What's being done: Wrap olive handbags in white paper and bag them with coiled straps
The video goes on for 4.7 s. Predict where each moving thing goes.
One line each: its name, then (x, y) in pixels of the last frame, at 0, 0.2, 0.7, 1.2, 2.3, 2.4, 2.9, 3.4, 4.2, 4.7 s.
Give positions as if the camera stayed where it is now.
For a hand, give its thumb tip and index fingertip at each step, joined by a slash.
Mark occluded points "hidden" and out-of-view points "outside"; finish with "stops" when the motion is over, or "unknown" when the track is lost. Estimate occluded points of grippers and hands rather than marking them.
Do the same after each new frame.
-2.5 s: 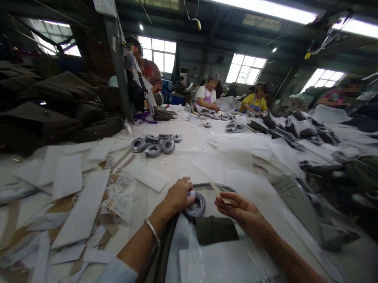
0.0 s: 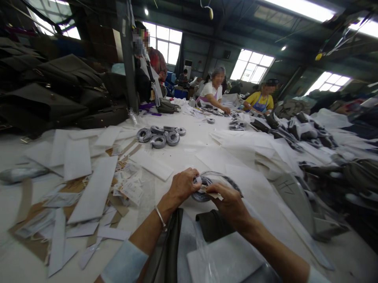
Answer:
brown paper strip: (210, 193) (206, 184) (210, 191) (203, 179) (201, 188) (201, 188) (201, 188) (201, 185) (197, 173) (199, 178)
olive handbag in plastic bag: (216, 248) (216, 248) (216, 248) (216, 248) (216, 248) (259, 233) (219, 225) (217, 229) stops
left hand: (198, 182)/(200, 177) (202, 182)/(200, 177) (200, 170)/(197, 182) (206, 180)/(207, 176) (201, 179)/(202, 176) (202, 179)/(202, 176) (201, 180)/(202, 177) (201, 179)/(203, 177) (200, 179)/(200, 176) (204, 180)/(201, 186)
right hand: (210, 193)/(204, 193) (206, 183)/(203, 186) (206, 184)/(203, 186) (206, 185)/(200, 179) (178, 252)/(172, 227) (199, 226)/(194, 203) (226, 215)/(223, 199) (221, 191)/(213, 176) (203, 186)/(199, 187) (204, 184)/(203, 185)

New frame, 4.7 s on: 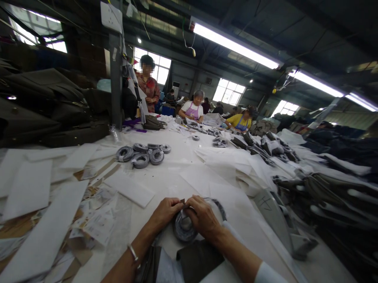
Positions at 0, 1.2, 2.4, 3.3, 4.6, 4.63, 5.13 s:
coiled strap in clear wrap: (185, 225) (186, 215) (195, 237) (197, 241) (190, 236) stops
brown paper strip: (182, 202) hidden hidden (192, 222) hidden hidden hidden
left hand: (187, 204)/(185, 212) (188, 197)/(190, 203) (198, 218)/(195, 224) (191, 235)/(187, 230) (186, 229)/(189, 221) stops
right hand: (188, 209)/(186, 211) (190, 202)/(189, 203) (195, 228)/(192, 216) (193, 232)/(198, 229) (193, 222)/(187, 223) stops

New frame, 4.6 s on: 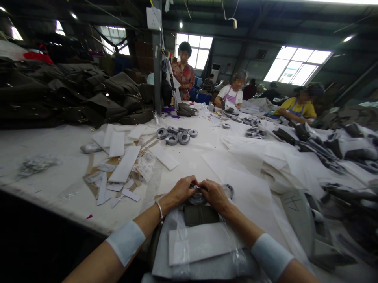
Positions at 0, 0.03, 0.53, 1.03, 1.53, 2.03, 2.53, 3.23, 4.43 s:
coiled strap in clear wrap: (198, 196) (198, 196) (197, 196) (195, 192) (200, 192) (203, 187) (201, 180) (197, 187) (195, 184)
piece of clear tape: hidden hidden hidden hidden hidden (338, 239) (270, 210) (195, 178) hidden
left hand: (195, 191)/(199, 187) (195, 190)/(199, 187) (194, 191)/(198, 187) (195, 190)/(197, 188) (197, 187)/(198, 186) (199, 182)/(199, 179) (198, 178)/(196, 177) (193, 180)/(194, 180) (192, 177)/(190, 173)
right hand: (202, 189)/(197, 188) (202, 189)/(197, 188) (200, 187)/(198, 189) (199, 188)/(196, 188) (343, 235)/(338, 238) (351, 245)/(345, 246) unknown

